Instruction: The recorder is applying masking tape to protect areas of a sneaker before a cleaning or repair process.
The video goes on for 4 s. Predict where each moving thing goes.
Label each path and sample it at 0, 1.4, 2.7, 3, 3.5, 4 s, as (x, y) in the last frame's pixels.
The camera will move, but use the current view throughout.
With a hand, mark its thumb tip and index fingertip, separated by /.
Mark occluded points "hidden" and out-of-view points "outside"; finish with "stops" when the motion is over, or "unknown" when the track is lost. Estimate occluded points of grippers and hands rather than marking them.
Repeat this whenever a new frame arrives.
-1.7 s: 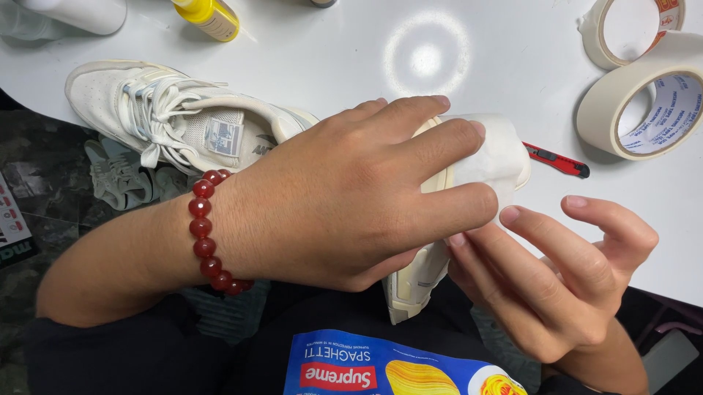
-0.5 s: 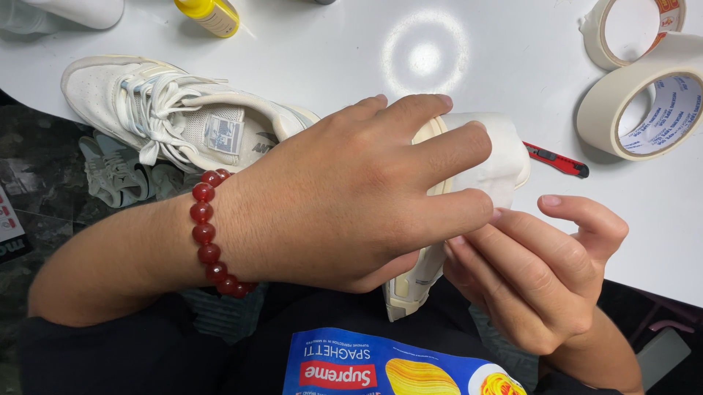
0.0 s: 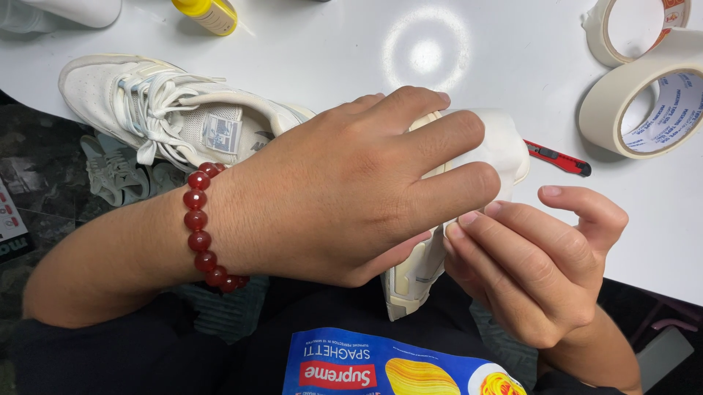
white sneaker with masking tape on the heel: (450, 219) (440, 223) (451, 168) (452, 177) (454, 174) (439, 218)
left hand: (427, 230)/(472, 188) (432, 222)/(463, 188) (424, 219)/(457, 191) (422, 226)/(441, 205) (427, 222)/(442, 198) (419, 212)/(455, 193)
right hand: (450, 235)/(460, 226) (443, 233)/(445, 223) (443, 239)/(445, 233) (438, 237)/(441, 230) (436, 238)/(439, 228) (455, 231)/(461, 224)

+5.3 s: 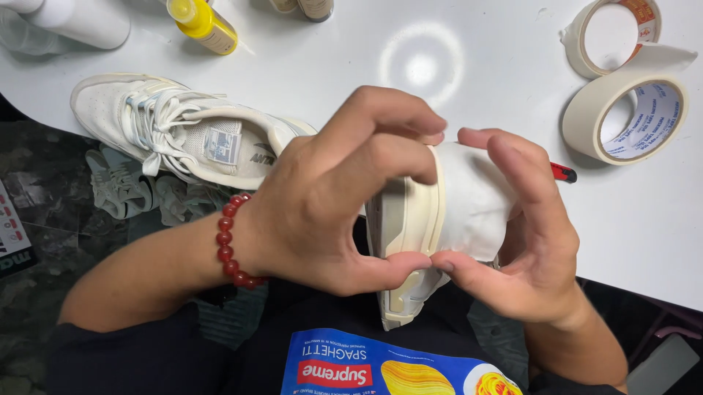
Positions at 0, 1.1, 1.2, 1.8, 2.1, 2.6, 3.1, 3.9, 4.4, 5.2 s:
white sneaker with masking tape on the heel: (442, 217) (436, 226) (437, 228) (482, 325) (505, 338) (534, 320) (498, 251) (473, 216) (467, 201) (464, 179)
left hand: (425, 259)/(428, 183) (400, 248)/(391, 149) (400, 251)/(391, 150) (419, 369)/(409, 264) (443, 382)/(425, 308) (472, 359)/(465, 388) (439, 351)/(433, 366) (436, 340)/(429, 370) (441, 324)/(431, 318) (429, 289)/(436, 318)
right hand: (433, 257)/(499, 136) (418, 271)/(531, 143) (418, 278)/(537, 148) (456, 368)/(659, 219) (477, 365)/outside (489, 392)/outside (468, 350)/(696, 284) (457, 346)/(625, 282) (457, 320)/(604, 267) (460, 292)/(586, 223)

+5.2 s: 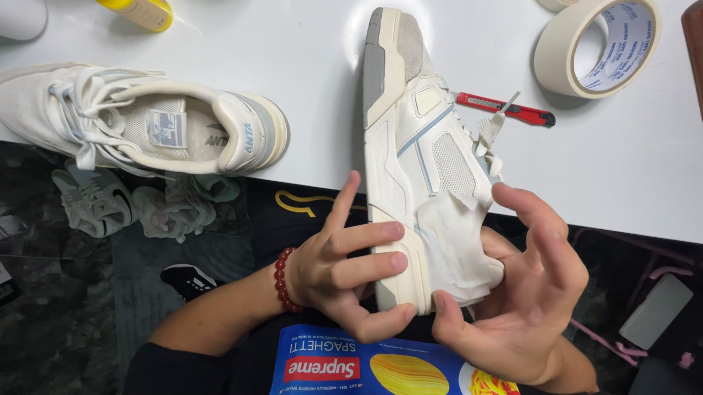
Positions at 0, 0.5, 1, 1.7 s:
white sneaker with masking tape on the heel: (426, 170) (440, 151) (437, 49) (449, 32)
left hand: (406, 286)/(412, 317) (395, 273)/(404, 295) (356, 238)/(335, 29) (416, 230)/outside
right hand: (436, 286)/(545, 207) (426, 282)/(569, 242) (426, 253)/outside (436, 229)/(616, 96)

